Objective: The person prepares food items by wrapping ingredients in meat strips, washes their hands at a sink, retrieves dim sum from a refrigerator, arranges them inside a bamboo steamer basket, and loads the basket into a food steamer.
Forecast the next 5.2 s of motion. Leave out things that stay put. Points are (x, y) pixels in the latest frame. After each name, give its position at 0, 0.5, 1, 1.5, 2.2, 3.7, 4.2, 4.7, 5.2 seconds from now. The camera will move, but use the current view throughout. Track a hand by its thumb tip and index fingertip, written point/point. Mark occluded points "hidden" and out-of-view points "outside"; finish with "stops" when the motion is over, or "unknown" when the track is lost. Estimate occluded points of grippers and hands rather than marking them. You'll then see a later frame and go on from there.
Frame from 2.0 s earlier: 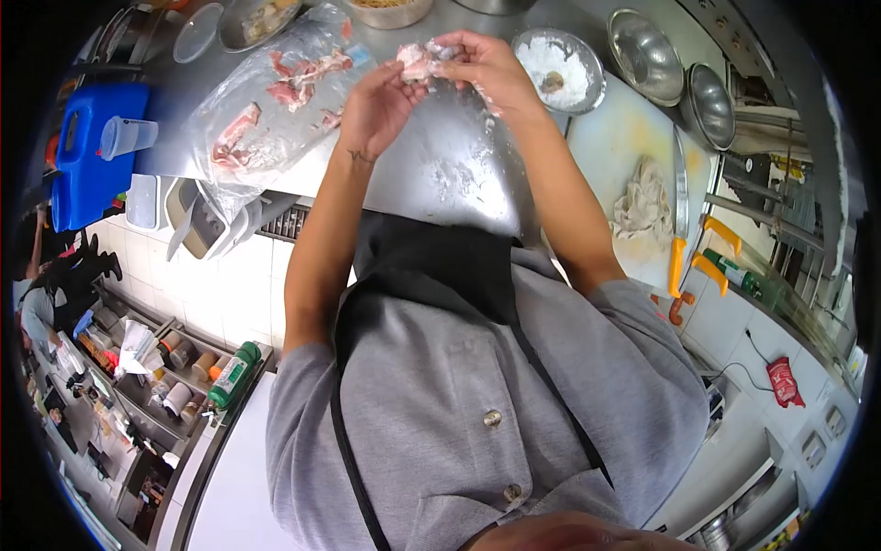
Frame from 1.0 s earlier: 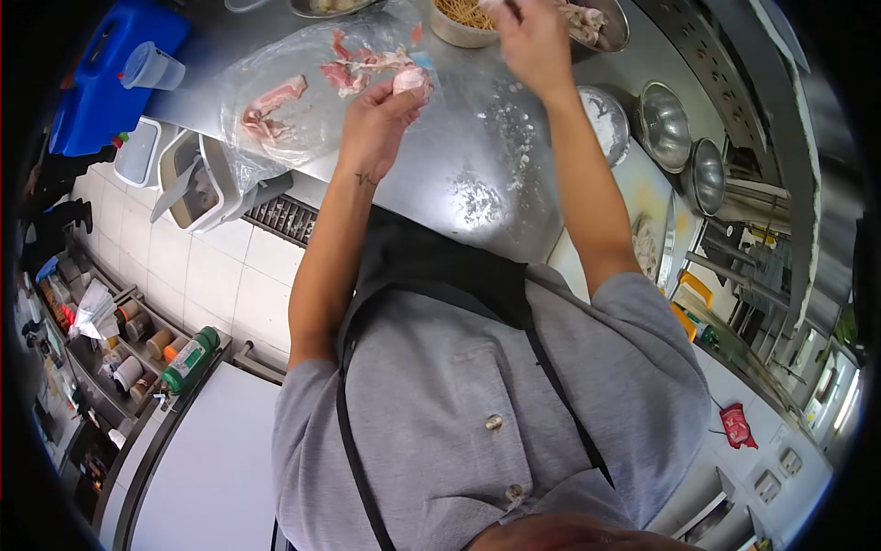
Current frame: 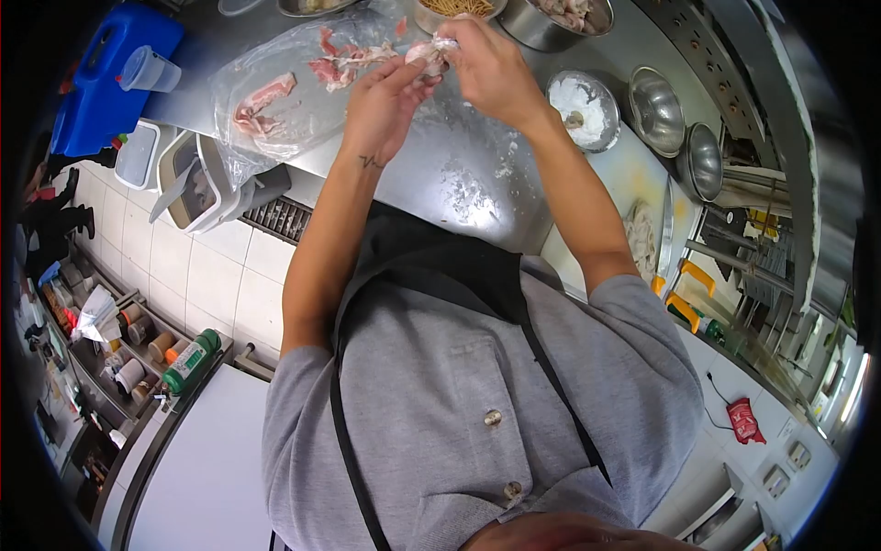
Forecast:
pink meat roll: (424, 58) (431, 60) (476, 30) hidden hidden hidden hidden hidden hidden
long streaky meat strip: (266, 94) (266, 94) (266, 94) (266, 94) (265, 94) (349, 95) (385, 90) (393, 78) (366, 91)
left hand: (417, 62)/(428, 56) (424, 64)/(434, 60) (478, 40)/(473, 27) (389, 19)/(373, 1) (243, 109)/(231, 110) (306, 111)/(302, 97) (387, 82)/(388, 70) (389, 84)/(379, 77) (274, 83)/(282, 79)
right hand: (453, 52)/(442, 33) (452, 67)/(437, 42) (520, 67)/(522, 52) (573, 131)/(577, 123) (559, 84)/(564, 71) (409, 77)/(401, 68) (409, 80)/(408, 71) (414, 70)/(413, 64) (423, 67)/(422, 66)

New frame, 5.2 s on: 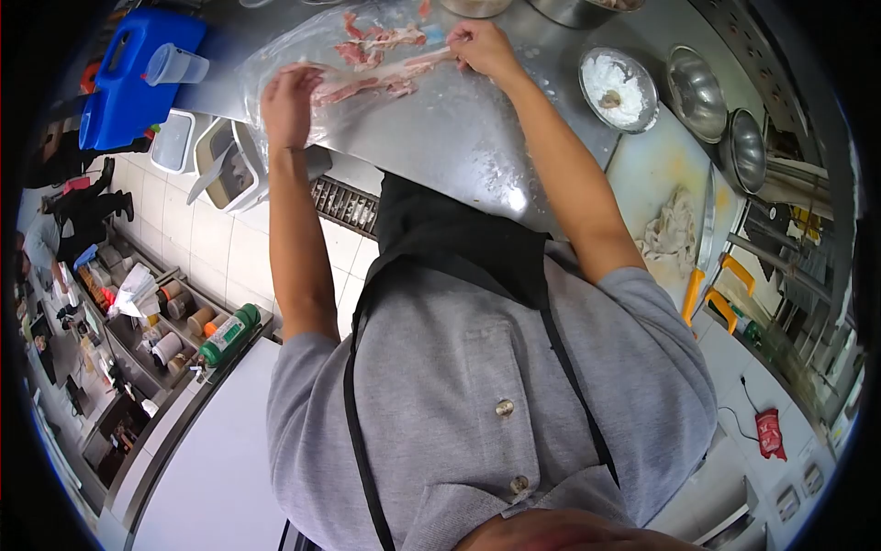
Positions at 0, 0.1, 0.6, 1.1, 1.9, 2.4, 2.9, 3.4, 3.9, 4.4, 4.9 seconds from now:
long streaky meat strip: (394, 72) (393, 73) (447, 75) (531, 117) (506, 135) (570, 113) (524, 96) (523, 107) (535, 124) stops
short streaky meat strip: hidden hidden (403, 71) (403, 71) (403, 71) (403, 71) (403, 71) (403, 71) (381, 61) (376, 67) (353, 59)
left hand: (297, 69)/(306, 65) (257, 81)/(264, 76) (290, 61)/(281, 50) (473, 98)/(475, 87) (327, 45)/(334, 26) (494, 104)/(505, 95) (475, 60)/(494, 50) (489, 102)/(499, 83) (356, 62)/(358, 50) (392, 67)/(395, 50) (411, 73)/(413, 61)
right hand: (449, 46)/(449, 45) (453, 46)/(451, 45) (522, 72)/(519, 67) (581, 141)/(578, 134) (571, 188)/(562, 180) (607, 114)/(595, 108) (550, 153)/(543, 146) (550, 205)/(543, 203) (407, 73)/(401, 63) (414, 70)/(416, 64) (447, 40)/(450, 34)

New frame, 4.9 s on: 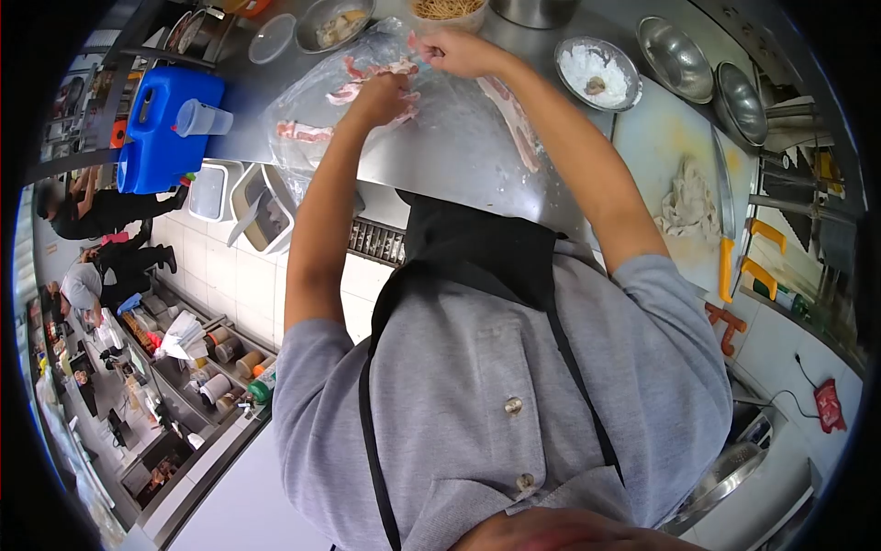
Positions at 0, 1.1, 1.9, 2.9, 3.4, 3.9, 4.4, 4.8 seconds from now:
long streaky meat strip: (512, 117) (512, 117) (512, 117) (512, 117) (512, 117) (512, 117) (506, 101) (498, 92)
short streaky meat strip: (352, 92) (386, 44) (504, 101) (503, 99) (503, 99) (503, 99) hidden hidden
flour-coated filling piece: (595, 85) (595, 85) (595, 85) (585, 74) (593, 70) (554, 84) (524, 147) (519, 135)
left hand: (410, 99)/(409, 89) (358, 25)/(357, 13) (475, 59)/(474, 57) (417, 85)/(414, 72) (414, 102)/(408, 91) (426, 117)/(419, 105) (520, 153)/(524, 139) (516, 145)/(521, 131)
right hand: (430, 63)/(432, 58) (413, 69)/(403, 51) (527, 139)/(533, 124) (591, 86)/(582, 74) (593, 87)/(587, 73) (566, 94)/(559, 76) (539, 171)/(538, 162) (532, 134)/(528, 124)

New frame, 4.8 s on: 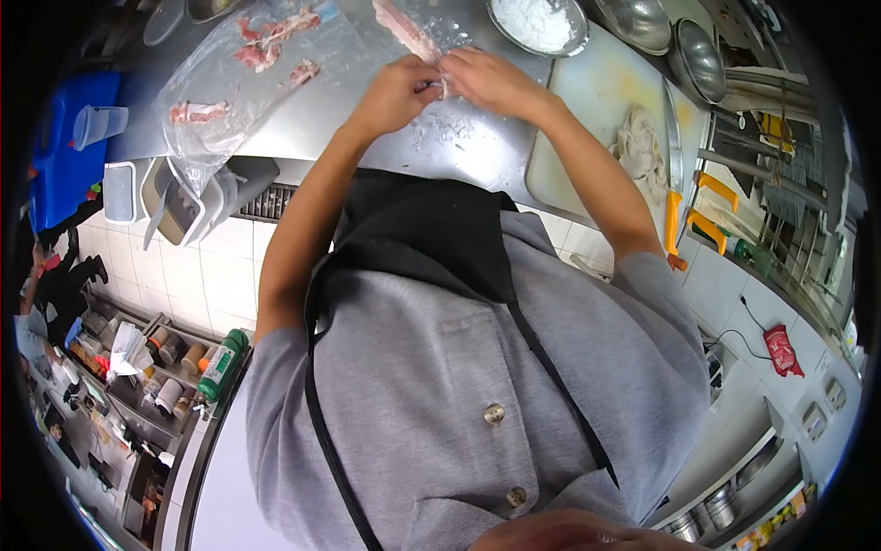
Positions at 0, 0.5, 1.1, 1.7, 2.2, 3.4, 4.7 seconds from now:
long streaky meat strip: (412, 37) (418, 44) (412, 39) (411, 37) (416, 42) (412, 38) (409, 12)
left hand: (435, 96)/(441, 79) (441, 90)/(439, 73) (431, 82)/(432, 62) (424, 58)/(416, 43) (418, 58)/(415, 42) (409, 48)/(397, 34) (400, 22)/(404, 5)
right hand: (454, 82)/(450, 72) (458, 74)/(448, 60) (449, 59)/(436, 49) (439, 56)/(421, 42) (523, 11)/(516, 4) (426, 47)/(409, 31) outside

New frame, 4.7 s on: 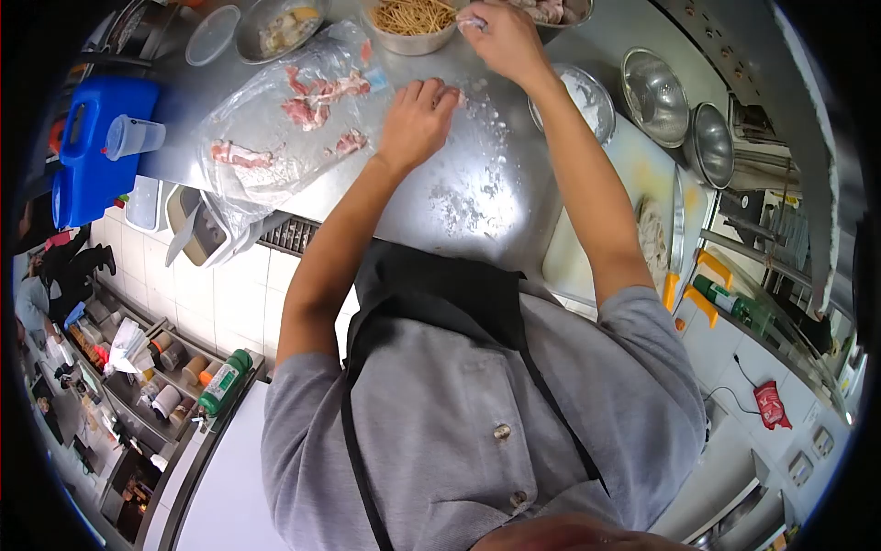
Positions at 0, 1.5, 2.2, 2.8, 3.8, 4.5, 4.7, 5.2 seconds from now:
long streaky meat strip: (456, 96) (343, 102) (338, 109) (334, 112) (356, 99) hidden hidden hidden
left hand: (448, 111)/(454, 94) (349, 113)/(352, 92) (347, 112)/(350, 91) (344, 114)/(348, 95) (373, 122)/(376, 111) (347, 33)/(347, 8) (213, 123)/(213, 113) (221, 141)/(215, 144)
right hand: (465, 22)/(460, 19) (423, 55)/(412, 44) (353, 92)/(346, 77) (349, 112)/(337, 100) (375, 112)/(357, 98) (503, 148)/(502, 136) (477, 139)/(476, 132) (427, 161)/(426, 152)

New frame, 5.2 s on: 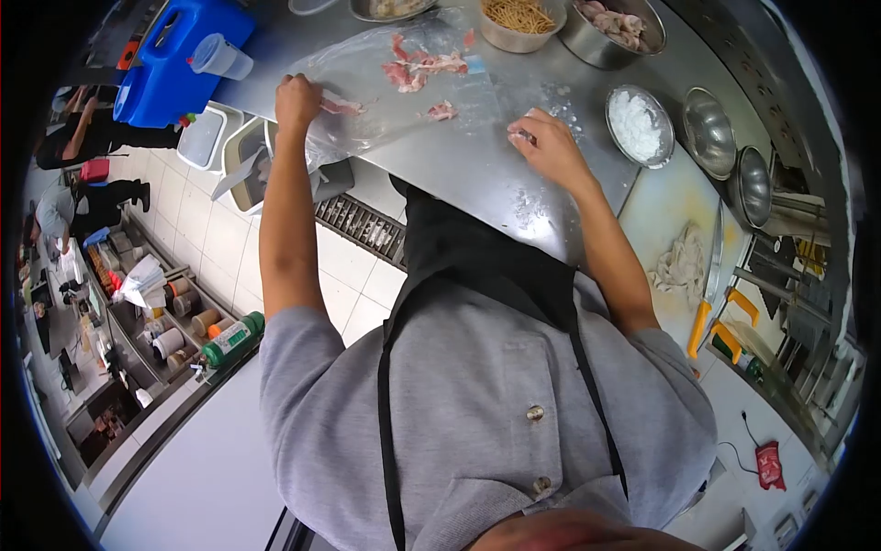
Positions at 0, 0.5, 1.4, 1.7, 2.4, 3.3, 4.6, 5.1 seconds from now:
pale streaky meat strip: (337, 103) (349, 34) (534, 108) (541, 108) (554, 137) (542, 146) (533, 121) (544, 165)
left hand: (313, 83)/(305, 85) (323, 25)/(331, 23) (512, 66)/(511, 47) (515, 58)/(515, 45) (531, 125)/(550, 126) (522, 130)/(526, 102) (507, 100)/(510, 80) (439, 60)/(436, 58)
right hand: (516, 138)/(515, 131) (428, 84)/(427, 56) (554, 151)/(551, 143) (563, 153)/(559, 142) (563, 183)/(556, 174) (557, 207)/(557, 201) (546, 153)/(538, 134) (520, 102)/(511, 82)

